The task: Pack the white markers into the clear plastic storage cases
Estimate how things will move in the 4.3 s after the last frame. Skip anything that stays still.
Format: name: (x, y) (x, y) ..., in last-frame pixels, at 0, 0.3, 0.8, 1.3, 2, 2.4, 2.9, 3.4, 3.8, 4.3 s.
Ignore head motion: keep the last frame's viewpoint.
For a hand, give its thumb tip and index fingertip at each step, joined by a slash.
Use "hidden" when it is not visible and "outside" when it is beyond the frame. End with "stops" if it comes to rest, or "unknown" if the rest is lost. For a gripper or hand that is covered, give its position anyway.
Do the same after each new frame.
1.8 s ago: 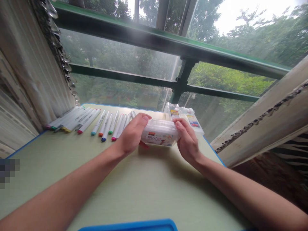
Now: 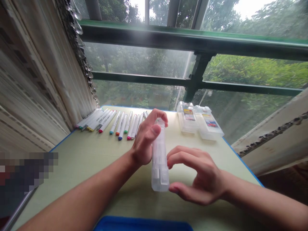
flat clear marker case with white label: (160, 157) (159, 157) (166, 138) (169, 130) (170, 133) (172, 128) (172, 127) (172, 133) (184, 150) (234, 167)
left hand: (160, 123)/(167, 125) (160, 124)/(166, 125) (155, 114)/(157, 116) (159, 117)/(160, 117) (160, 115)/(161, 121) (170, 122)/(163, 120) (172, 124)/(166, 124) (160, 117)/(158, 125) (169, 131)/(163, 141) (192, 157)/(183, 144)
right hand: (171, 191)/(168, 173) (170, 191)/(168, 173) (170, 158)/(178, 149) (185, 127)/(182, 126) (177, 132)/(176, 122) (183, 121)/(178, 122) (187, 119)/(177, 122) (183, 122)/(178, 123) (184, 127)/(182, 131) (223, 141)/(224, 149)

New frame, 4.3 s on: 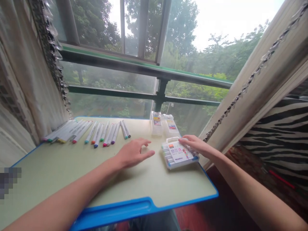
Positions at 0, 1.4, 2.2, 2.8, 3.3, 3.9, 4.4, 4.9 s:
tall clear case with red car label: (156, 124) (157, 123) (131, 126) (128, 137) (130, 140) (132, 146) (132, 147) (132, 150)
left hand: (155, 152)/(151, 145) (147, 114)/(151, 117) (134, 120)/(139, 121) (130, 127)/(139, 130) (133, 129)/(142, 132) (138, 135)/(145, 135) (136, 133)/(146, 139) (136, 133)/(142, 141)
right hand: (177, 139)/(180, 145) (152, 123)/(158, 122) (129, 137)/(140, 122) (142, 135)/(141, 132) (146, 132)/(143, 131) (151, 127)/(153, 119) (148, 129)/(146, 123) (145, 132)/(143, 126)

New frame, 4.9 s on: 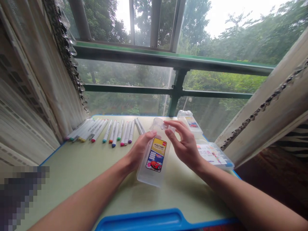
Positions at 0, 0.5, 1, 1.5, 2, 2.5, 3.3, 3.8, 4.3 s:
tall clear case with red car label: (156, 153) (155, 154) (157, 156) (156, 157) (154, 157) (155, 157) (153, 158) (149, 146) (142, 141)
left hand: (157, 132)/(162, 141) (156, 131)/(162, 139) (158, 134)/(164, 145) (159, 133)/(168, 139) (160, 135)/(170, 140) (162, 139)/(169, 139) (161, 142)/(170, 142) (153, 128)/(160, 132) (143, 119)/(151, 129)
right hand: (167, 131)/(164, 123) (168, 132)/(164, 124) (168, 135)/(169, 135) (168, 133)/(169, 126) (168, 129)/(164, 127) (169, 129)/(165, 128) (182, 116)/(171, 124) (180, 119)/(173, 122) (166, 135)/(162, 142)

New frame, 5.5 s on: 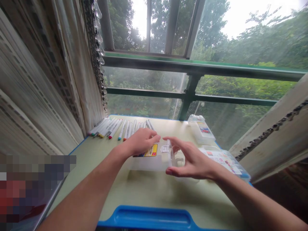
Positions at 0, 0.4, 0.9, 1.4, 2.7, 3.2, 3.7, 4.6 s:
tall clear case with red car label: (151, 156) (149, 158) (151, 170) (163, 186) (157, 171) (156, 170) (166, 150) (172, 147)
left hand: (161, 137)/(155, 147) (161, 136)/(155, 145) (164, 143)/(161, 152) (160, 137)/(158, 144) (168, 142)/(163, 148) (168, 141)/(164, 145) (166, 127)/(162, 129) (149, 121)/(152, 124)
right hand: (167, 172)/(162, 142) (166, 179)/(162, 147) (175, 169)/(160, 143) (179, 160)/(158, 150) (178, 140)/(176, 141) (173, 139)/(173, 139) (183, 127)/(175, 127) (189, 123)/(177, 123)

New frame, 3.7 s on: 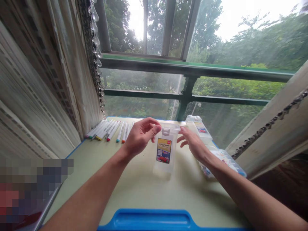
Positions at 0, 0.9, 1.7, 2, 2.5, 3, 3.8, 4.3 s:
tall clear case with red car label: (165, 151) (171, 148) (172, 150) (172, 151) (171, 162) (178, 177) (172, 174) (172, 174)
left hand: (164, 129)/(161, 130) (148, 123)/(151, 125) (156, 126)/(162, 141) (156, 126)/(161, 140) (162, 129)/(164, 145) (164, 138)/(162, 156) (157, 133)/(152, 148) (141, 111)/(144, 117)
right hand: (181, 128)/(173, 128) (187, 124)/(175, 124) (186, 124)/(169, 127) (184, 126)/(167, 130) (178, 132)/(172, 132) (173, 138)/(171, 142) (175, 135)/(171, 135) (166, 129)/(166, 132)

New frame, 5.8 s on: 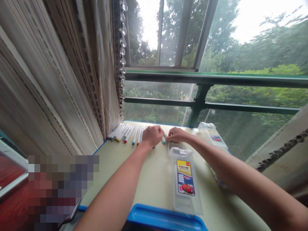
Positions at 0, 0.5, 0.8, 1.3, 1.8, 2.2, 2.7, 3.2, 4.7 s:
white marker with black tip: (165, 135) (181, 123) (187, 123) (186, 130) (183, 130) (182, 130) (182, 129) stops
left hand: (161, 130)/(161, 133) (164, 128)/(164, 129) (171, 121)/(169, 122) (170, 120)/(171, 125) (174, 122)/(174, 126) (177, 123)/(177, 128) (178, 124)/(176, 129) (181, 127)/(177, 129) (183, 129)/(180, 131)
right hand: (166, 139)/(167, 137) (188, 127)/(188, 134) (193, 130)/(192, 134) (190, 137)/(189, 137) (190, 137)/(189, 147) (187, 142)/(186, 143) (187, 142)/(186, 143) (188, 141)/(185, 146) (187, 142)/(185, 147)

